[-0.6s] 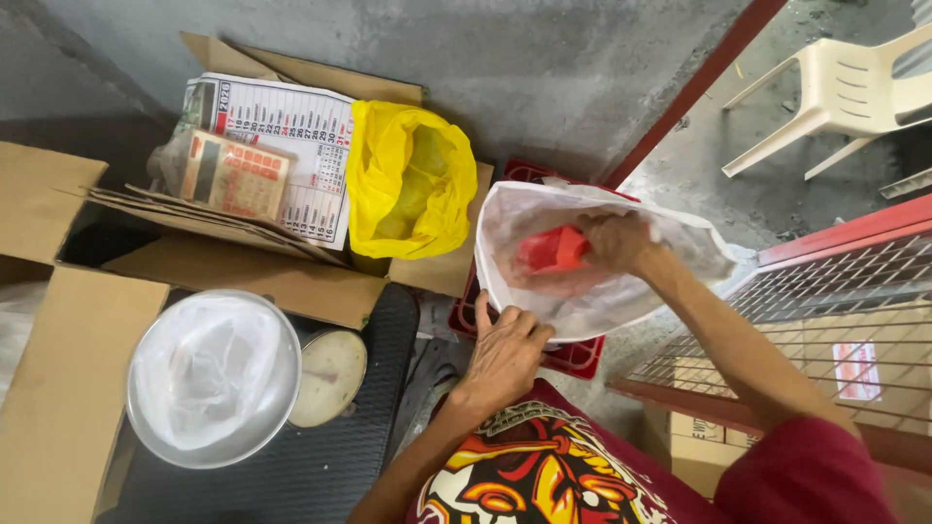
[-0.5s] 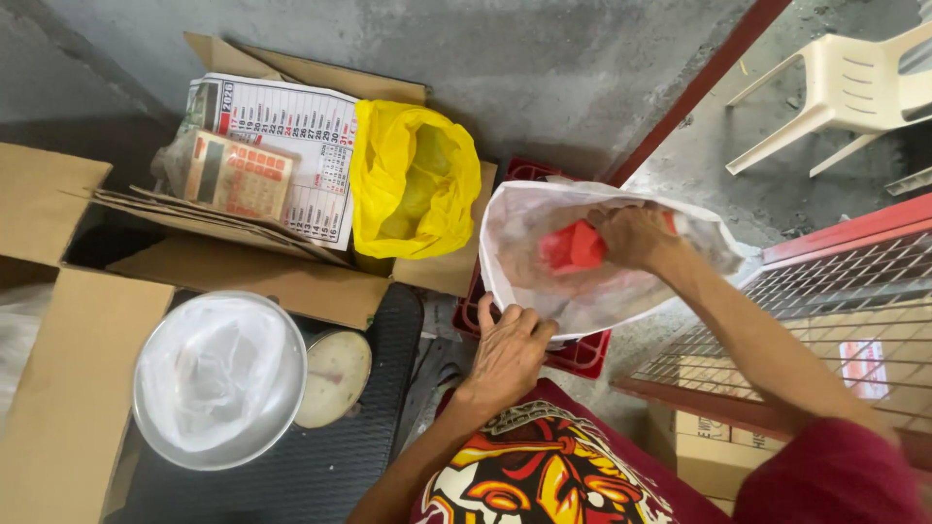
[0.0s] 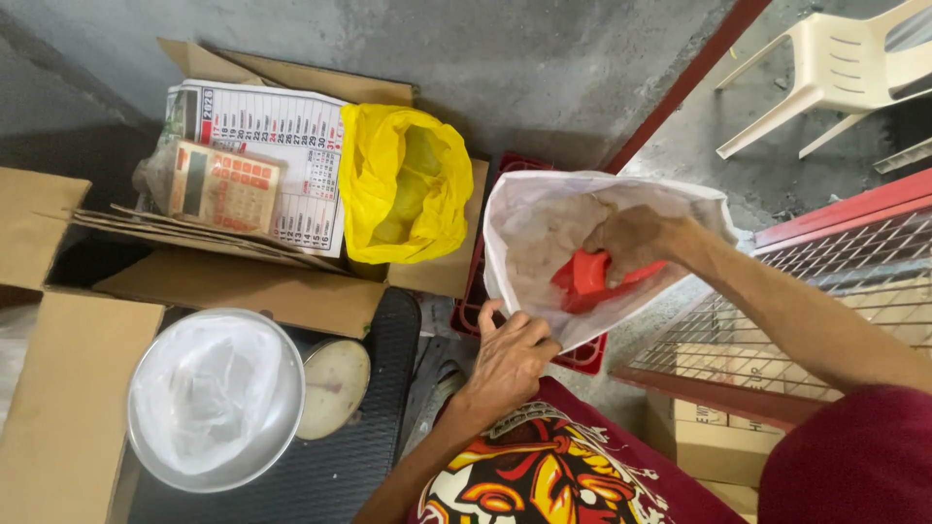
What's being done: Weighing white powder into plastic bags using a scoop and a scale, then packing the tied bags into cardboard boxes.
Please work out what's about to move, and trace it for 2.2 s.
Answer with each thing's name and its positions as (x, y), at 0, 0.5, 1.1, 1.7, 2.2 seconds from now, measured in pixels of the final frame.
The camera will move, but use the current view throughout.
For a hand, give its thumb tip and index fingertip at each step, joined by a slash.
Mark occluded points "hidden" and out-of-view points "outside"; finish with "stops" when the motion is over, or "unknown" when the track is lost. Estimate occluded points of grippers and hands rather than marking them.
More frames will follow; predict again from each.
red plastic scoop: (590, 278) (557, 283) (571, 237) (545, 283) (541, 299)
left hand: (539, 356)/(547, 356) (541, 354)/(556, 350) (497, 304)/(444, 254) (493, 315)/(480, 267) (498, 316)/(486, 272)
right hand: (616, 284)/(596, 258) (571, 302)/(578, 273) (579, 235)/(572, 230) (559, 307)/(563, 277) (557, 315)/(552, 288)

